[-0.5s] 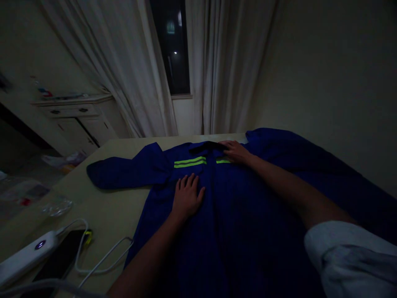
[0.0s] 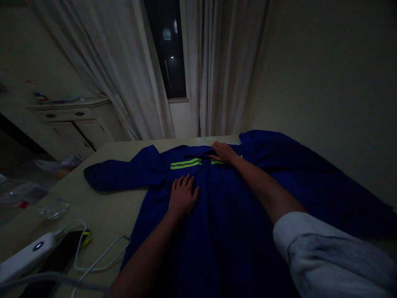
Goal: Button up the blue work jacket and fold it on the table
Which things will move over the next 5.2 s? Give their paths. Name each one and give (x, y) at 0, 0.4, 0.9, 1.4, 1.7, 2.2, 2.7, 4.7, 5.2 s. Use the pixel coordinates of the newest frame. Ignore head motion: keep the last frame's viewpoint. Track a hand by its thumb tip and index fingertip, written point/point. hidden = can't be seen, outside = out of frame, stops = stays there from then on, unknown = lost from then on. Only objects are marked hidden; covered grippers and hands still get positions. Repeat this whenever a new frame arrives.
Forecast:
blue work jacket with reflective stripes: (208, 215) (208, 216) (215, 216) (216, 214) (211, 216) (207, 215) (209, 208) (204, 217) (203, 215)
left hand: (198, 188)/(194, 178) (197, 188)/(194, 179) (198, 188)/(195, 179) (198, 188)/(195, 179) (196, 187)/(193, 177) (183, 174)/(181, 169) (180, 158)/(176, 156) unknown
right hand: (208, 157)/(210, 150) (235, 140)/(238, 138) unknown

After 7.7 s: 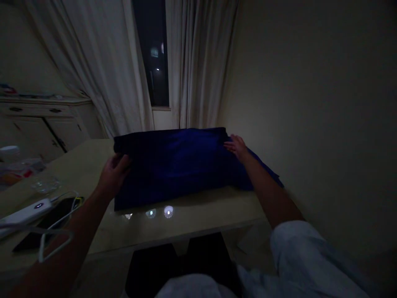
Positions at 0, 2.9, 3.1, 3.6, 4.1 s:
blue work jacket with reflective stripes: (177, 167) (240, 166) (232, 170) (191, 176) (157, 159)
left hand: (129, 160)/(123, 157) (234, 163)/(229, 166) (220, 166)/(217, 166) (200, 194)/(201, 172) (145, 168)/(154, 161)
right hand: (229, 137)/(232, 134) (254, 165)/(256, 166) (247, 175)/(250, 178) (233, 174)/(235, 160) (190, 160)/(195, 150)

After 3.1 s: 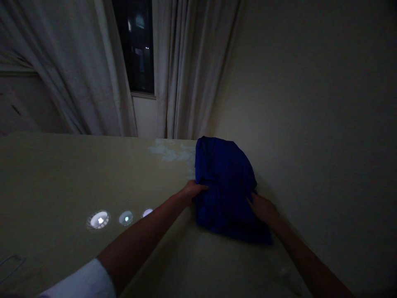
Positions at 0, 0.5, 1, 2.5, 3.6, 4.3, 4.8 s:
blue work jacket with reflective stripes: (226, 190) (168, 201) (120, 170) (175, 236) hidden (166, 245) (169, 243)
left hand: (210, 187)/(207, 184) (176, 251)/(182, 206) (94, 189)/(114, 176) (125, 220)/(125, 209) unknown
right hand: (244, 198)/(246, 199) (226, 195)/(230, 174) (171, 172)/(179, 158) (221, 194)/(228, 182) (248, 209)/(246, 201) (187, 189)/(190, 174) (155, 187)/(154, 187)

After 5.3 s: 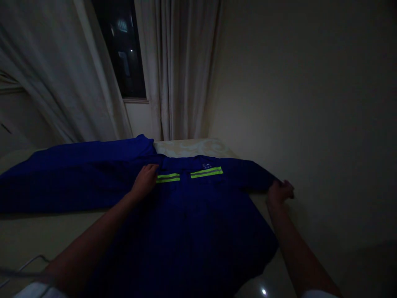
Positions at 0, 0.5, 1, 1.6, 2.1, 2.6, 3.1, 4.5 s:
blue work jacket with reflective stripes: (186, 222) (186, 214) (184, 208) (182, 209) (182, 211) (186, 209) (187, 211) (188, 236)
left hand: (155, 173)/(159, 166) (171, 148)/(170, 145) (153, 153)/(152, 153) (171, 171)/(171, 164) (171, 170)/(171, 163) (171, 170)/(170, 163) (171, 170)/(171, 162) outside
right hand: (273, 176)/(278, 171) (198, 160)/(196, 158) (206, 157)/(206, 156) (180, 161)/(182, 162) (179, 162)/(182, 165) (192, 158)/(193, 161) (184, 178)/(184, 169) outside

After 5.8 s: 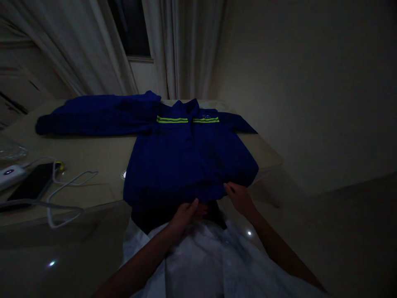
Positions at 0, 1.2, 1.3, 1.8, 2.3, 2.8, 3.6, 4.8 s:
left hand: (199, 199)/(204, 210) (182, 139)/(180, 132) (182, 139)/(180, 132) (182, 139)/(180, 132) (182, 139)/(181, 132) (182, 139)/(180, 132) (182, 139)/(181, 132) (189, 127)/(188, 123)
right hand: (225, 184)/(230, 195) (188, 121)/(190, 122) (187, 121)/(190, 122) (189, 122)/(190, 122) (190, 121)/(191, 120) (189, 120)/(189, 121) (191, 122)/(190, 122) (197, 132)/(194, 133)

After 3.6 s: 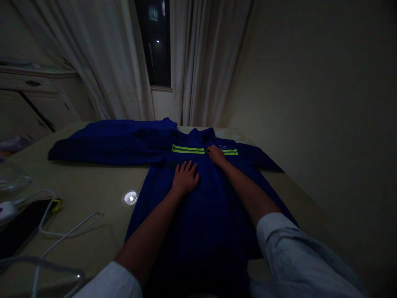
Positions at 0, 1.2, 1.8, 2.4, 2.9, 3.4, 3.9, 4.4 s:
blue work jacket with reflective stripes: (207, 196) (207, 191) (211, 197) (213, 210) (210, 208) (213, 210) stops
left hand: (199, 174)/(197, 164) (205, 158)/(204, 153) (207, 162)/(211, 156) (226, 198)/(223, 181) (216, 277)/(211, 269) outside outside outside
right hand: (208, 152)/(206, 153) (215, 167)/(211, 168) outside outside outside outside outside outside

